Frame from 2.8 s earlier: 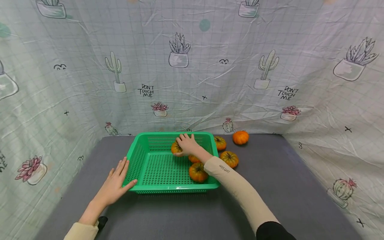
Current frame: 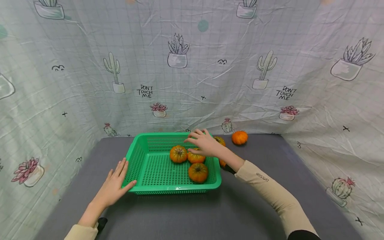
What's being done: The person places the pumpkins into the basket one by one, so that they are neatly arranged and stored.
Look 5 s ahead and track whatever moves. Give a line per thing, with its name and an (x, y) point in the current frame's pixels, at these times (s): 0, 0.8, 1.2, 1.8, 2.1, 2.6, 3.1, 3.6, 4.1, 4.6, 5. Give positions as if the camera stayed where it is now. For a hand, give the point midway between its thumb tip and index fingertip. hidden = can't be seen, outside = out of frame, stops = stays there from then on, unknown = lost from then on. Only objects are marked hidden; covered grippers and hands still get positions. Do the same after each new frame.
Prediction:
small orange pumpkin: (226, 161) (226, 161) (226, 161) (226, 161) (226, 161) (227, 160) (227, 159) (227, 158) (229, 157) (228, 155) (224, 151)
right hand: (185, 148) (218, 148) (223, 149) (225, 153) (224, 153) (223, 157) (222, 159) (223, 158) (224, 158) (224, 155) (221, 152)

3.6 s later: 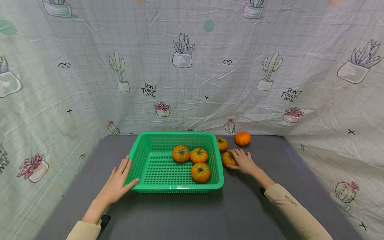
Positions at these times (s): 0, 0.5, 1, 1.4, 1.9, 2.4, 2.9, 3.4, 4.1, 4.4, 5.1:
small orange pumpkin: (230, 159) (232, 158) (231, 155) (228, 151) (219, 147) (203, 149) (188, 154) (176, 158) (175, 165) (177, 169) (180, 170)
right hand: (225, 159) (227, 158) (227, 156) (224, 152) (213, 148) (197, 152) (180, 156) (168, 159) (169, 169) (170, 172) (174, 173)

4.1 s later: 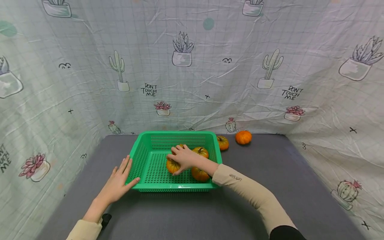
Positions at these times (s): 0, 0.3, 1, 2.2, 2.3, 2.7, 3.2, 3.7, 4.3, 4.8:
right hand: (169, 168) (170, 172) (174, 172) (175, 163) (176, 162) (188, 156) (205, 150) (218, 143) (231, 137) (238, 133)

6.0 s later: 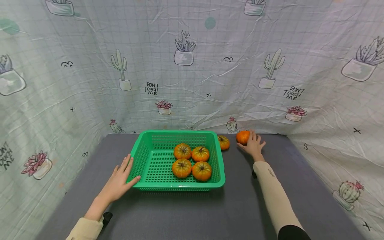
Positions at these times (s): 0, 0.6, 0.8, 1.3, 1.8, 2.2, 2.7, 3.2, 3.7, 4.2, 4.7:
small orange pumpkin: (244, 137) (244, 137) (244, 138) (247, 141) (248, 142) (246, 142) (245, 142) (246, 142) (246, 141) (245, 142) (237, 144)
right hand: (244, 137) (244, 138) (245, 138) (245, 140) (244, 139) (241, 140) (240, 140) (243, 141) (242, 139) (240, 140) (232, 143)

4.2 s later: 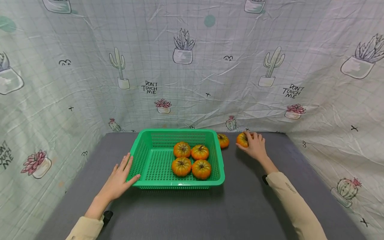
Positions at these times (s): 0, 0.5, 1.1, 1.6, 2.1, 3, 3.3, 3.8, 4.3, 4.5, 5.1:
small orange pumpkin: (244, 140) (237, 142) (224, 142) (208, 146) (191, 150) (173, 144) (171, 143) (169, 143) (167, 145) (166, 146) (165, 149)
right hand: (239, 139) (232, 141) (219, 142) (202, 146) (185, 151) (166, 145) (164, 144) (163, 144) (160, 146) (160, 147) (158, 150)

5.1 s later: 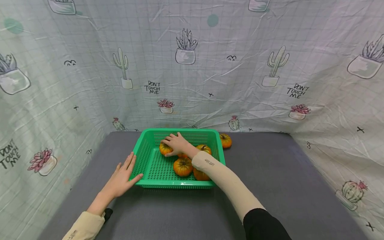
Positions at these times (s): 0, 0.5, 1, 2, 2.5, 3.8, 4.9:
right hand: (161, 149) (161, 151) (165, 151) (181, 142) (204, 148) (230, 141) (226, 140)

